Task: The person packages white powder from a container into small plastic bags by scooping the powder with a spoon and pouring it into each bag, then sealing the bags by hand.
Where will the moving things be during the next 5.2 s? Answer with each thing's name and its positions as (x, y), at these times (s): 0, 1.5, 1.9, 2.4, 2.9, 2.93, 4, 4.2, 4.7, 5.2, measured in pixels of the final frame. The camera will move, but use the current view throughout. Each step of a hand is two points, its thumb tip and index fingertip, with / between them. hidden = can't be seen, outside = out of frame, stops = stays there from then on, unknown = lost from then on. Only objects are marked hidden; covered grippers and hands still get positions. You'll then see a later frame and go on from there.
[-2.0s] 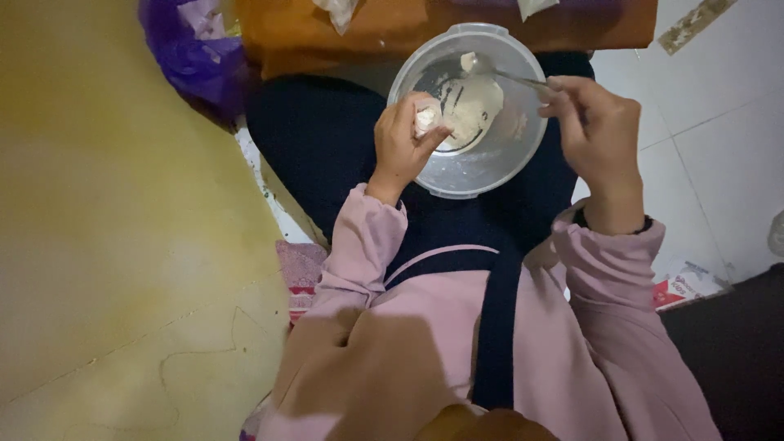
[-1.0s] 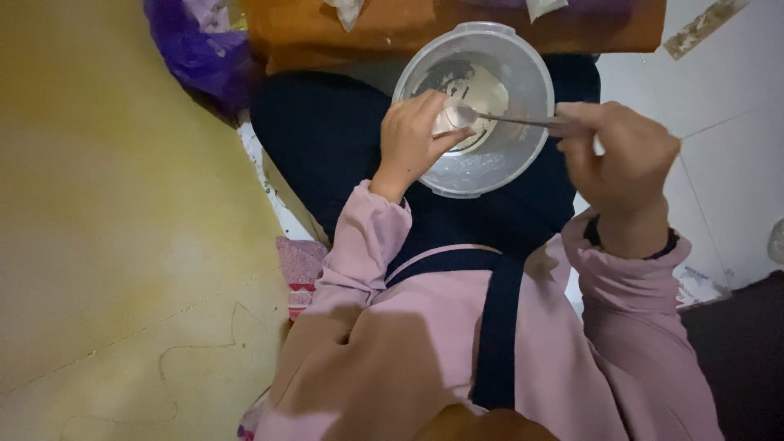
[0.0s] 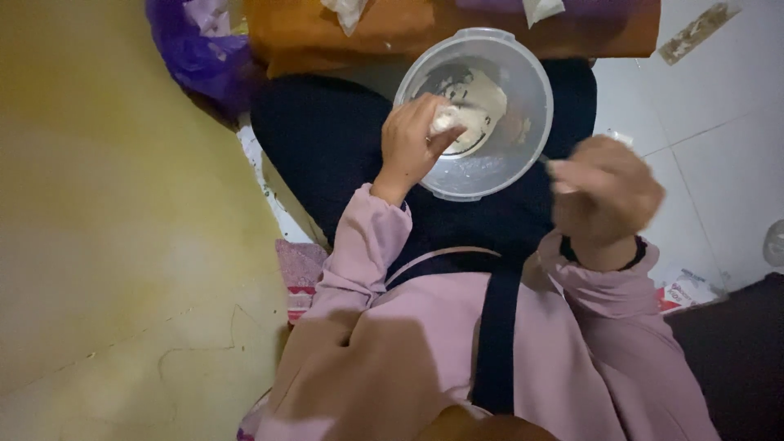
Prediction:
metal spoon: (517, 145) hidden (481, 107) (482, 114) (482, 123) (482, 122) (565, 104) (542, 118) (480, 136) (536, 102)
left hand: (471, 127)/(450, 110) (475, 149)/(457, 118) (476, 144)/(455, 117) (482, 151)/(463, 120) (478, 149)/(458, 118) (478, 148)/(458, 118) (476, 135)/(449, 116) (477, 137)/(453, 117) (473, 132)/(451, 116) (460, 124)/(454, 104)
right hand: (565, 169)/(556, 165) (477, 144)/(479, 144) (488, 115)/(489, 118) (490, 129)/(486, 127) (483, 114)/(480, 128) (486, 112)/(482, 128) (625, 82)/(605, 86) (587, 101)/(570, 104) (517, 149)/(501, 154) (560, 106)/(555, 111)

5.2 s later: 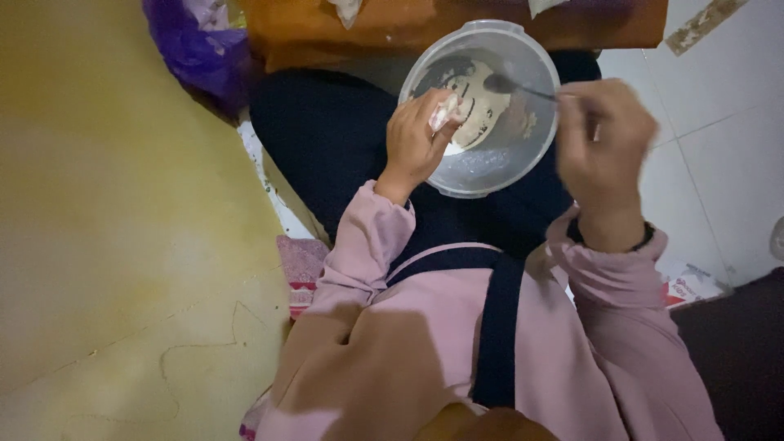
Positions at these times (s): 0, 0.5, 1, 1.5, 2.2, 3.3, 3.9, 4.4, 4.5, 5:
metal spoon: (539, 94) hidden hidden hidden hidden (552, 96) (567, 91) (572, 87) (573, 87) (492, 129)
small zip bag with white powder: (446, 113) (454, 122) (453, 124) (456, 125) (464, 132) (437, 116) (446, 116) stops
left hand: (461, 118)/(454, 97) (479, 139)/(457, 109) (478, 137)/(456, 109) (480, 140)/(457, 114) (486, 143)/(466, 118) (464, 125)/(442, 101) (468, 127)/(446, 101) (471, 128)/(447, 100) (472, 127)/(447, 103) (473, 128)/(444, 106)
right hand: (563, 98)/(559, 103) (477, 109)/(473, 110) (463, 123)/(455, 119) (488, 105)/(487, 110) (467, 131)/(469, 117) (577, 93)/(585, 92) (622, 76)/(603, 79) (641, 69)/(623, 73) (647, 68)/(628, 74) (525, 134)/(518, 130)

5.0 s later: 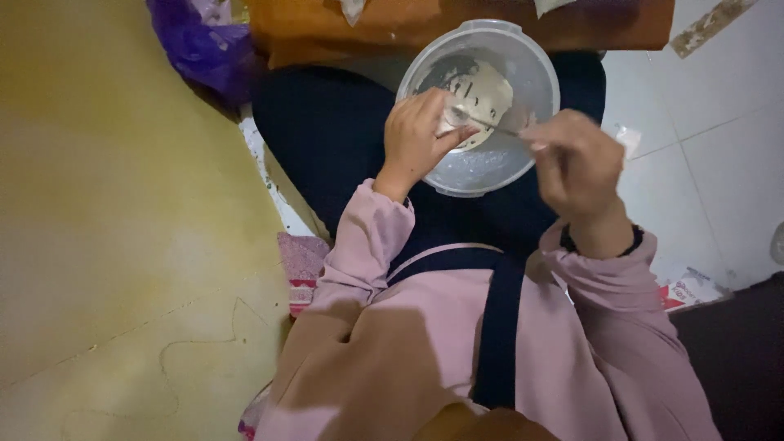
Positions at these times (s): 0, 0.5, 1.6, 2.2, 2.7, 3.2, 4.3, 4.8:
metal spoon: (500, 129) (523, 122) hidden hidden hidden hidden hidden hidden
small zip bag with white powder: (453, 118) (446, 112) (456, 117) (468, 123) stops
left hand: (480, 127)/(451, 105) (473, 119)/(450, 98) (468, 126)/(459, 101) (465, 113)/(464, 113) (469, 113)/(458, 116) (461, 112)/(459, 114) (454, 107)/(454, 110) (467, 119)/(462, 116)
right hand: (534, 135)/(527, 130) (582, 148)/(558, 139) (461, 121)/(469, 120) (478, 113)/(485, 115) (469, 120)/(480, 121) (484, 108)/(490, 114) stops

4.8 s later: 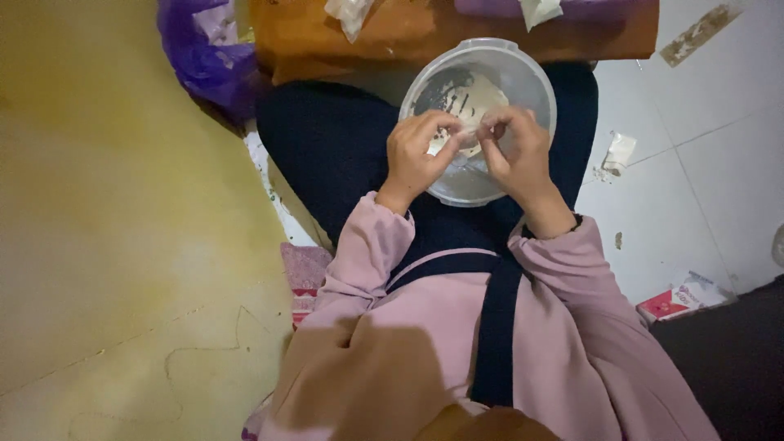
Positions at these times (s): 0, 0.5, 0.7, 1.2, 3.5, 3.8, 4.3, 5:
bundle of empty plastic bags: (350, 12) (350, 12) (350, 12) (350, 12) outside outside outside outside
left hand: (465, 133)/(460, 130) (463, 132)/(460, 121) (461, 131)/(458, 120) (462, 134)/(458, 123) outside outside (444, 5)/outside (425, 8)/outside
right hand: (479, 128)/(487, 127) (478, 127)/(486, 130) (478, 129)/(481, 129) (471, 128)/(468, 135) outside outside outside outside

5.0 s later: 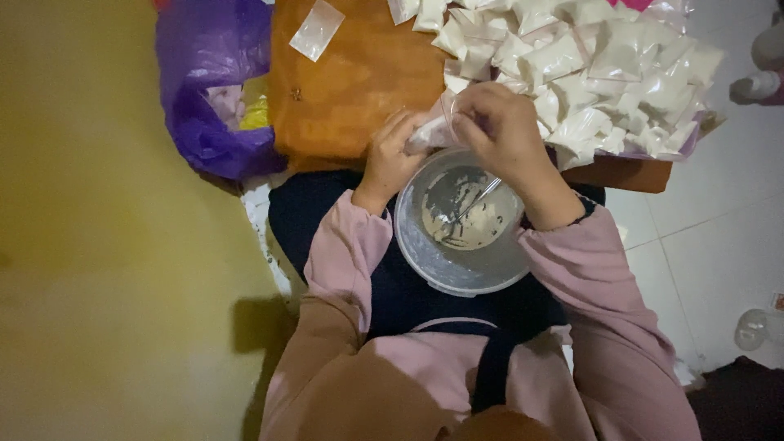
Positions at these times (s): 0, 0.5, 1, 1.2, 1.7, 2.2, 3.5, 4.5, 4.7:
empty clear zip bag: hidden (458, 115) (477, 105) (464, 123) (419, 129) (422, 129) (427, 135) stops
bundle of empty plastic bags: (435, 127) (435, 122) (396, 86) (386, 97) stops
left hand: (433, 144)/(431, 119) (432, 143)/(426, 116) (406, 117)/(370, 69) (420, 126)/(392, 71) (431, 133)/(388, 87) (431, 133)/(398, 98) (442, 144)/(418, 99) (450, 149)/(434, 125) (442, 145)/(429, 123)
right hand: (461, 120)/(458, 114) (478, 104)/(479, 102) (510, 83)/(511, 80) (480, 99)/(479, 93) (453, 147)/(456, 97) (456, 147)/(458, 106) (459, 138)/(467, 103) (456, 137)/(473, 123) (451, 135)/(472, 129)

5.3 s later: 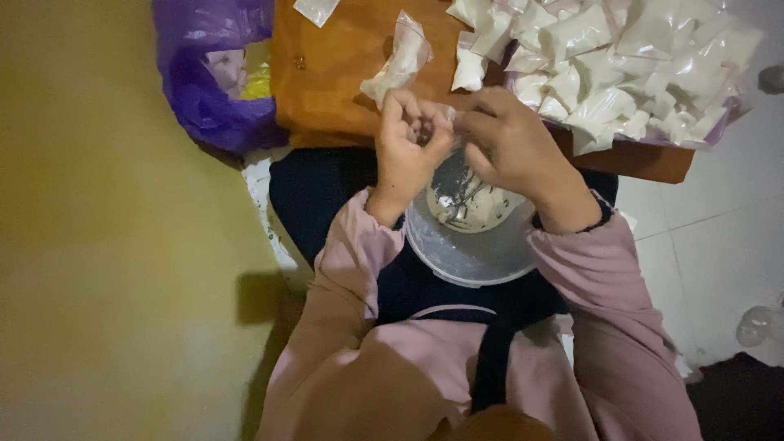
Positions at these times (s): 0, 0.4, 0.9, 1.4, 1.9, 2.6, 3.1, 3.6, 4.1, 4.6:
empty clear zip bag: (439, 120) (476, 155) (499, 201) (501, 228) (494, 223) (485, 220) (483, 225) (483, 227) (484, 229) (476, 227)
round clear plastic container: (475, 211) (475, 211) (475, 211) (478, 222) (478, 210) (498, 226) stops
left hand: (444, 126)/(418, 117) (474, 160)/(463, 127) (478, 184)/(473, 177) (516, 256)/(516, 210) (501, 230)/(506, 193) (498, 238)/(491, 205) (502, 245)/(489, 214) (494, 239)/(489, 214) (498, 249)/(489, 219) (500, 245)/(483, 216)
right hand: (463, 138)/(460, 127) (483, 170)/(495, 161) (512, 208)/(522, 216) (521, 229)/(508, 224) (522, 242)/(501, 230) (513, 240)/(493, 224) (503, 260)/(486, 232) (495, 270)/(484, 236) (494, 269)/(487, 233) (562, 240)/(522, 216)

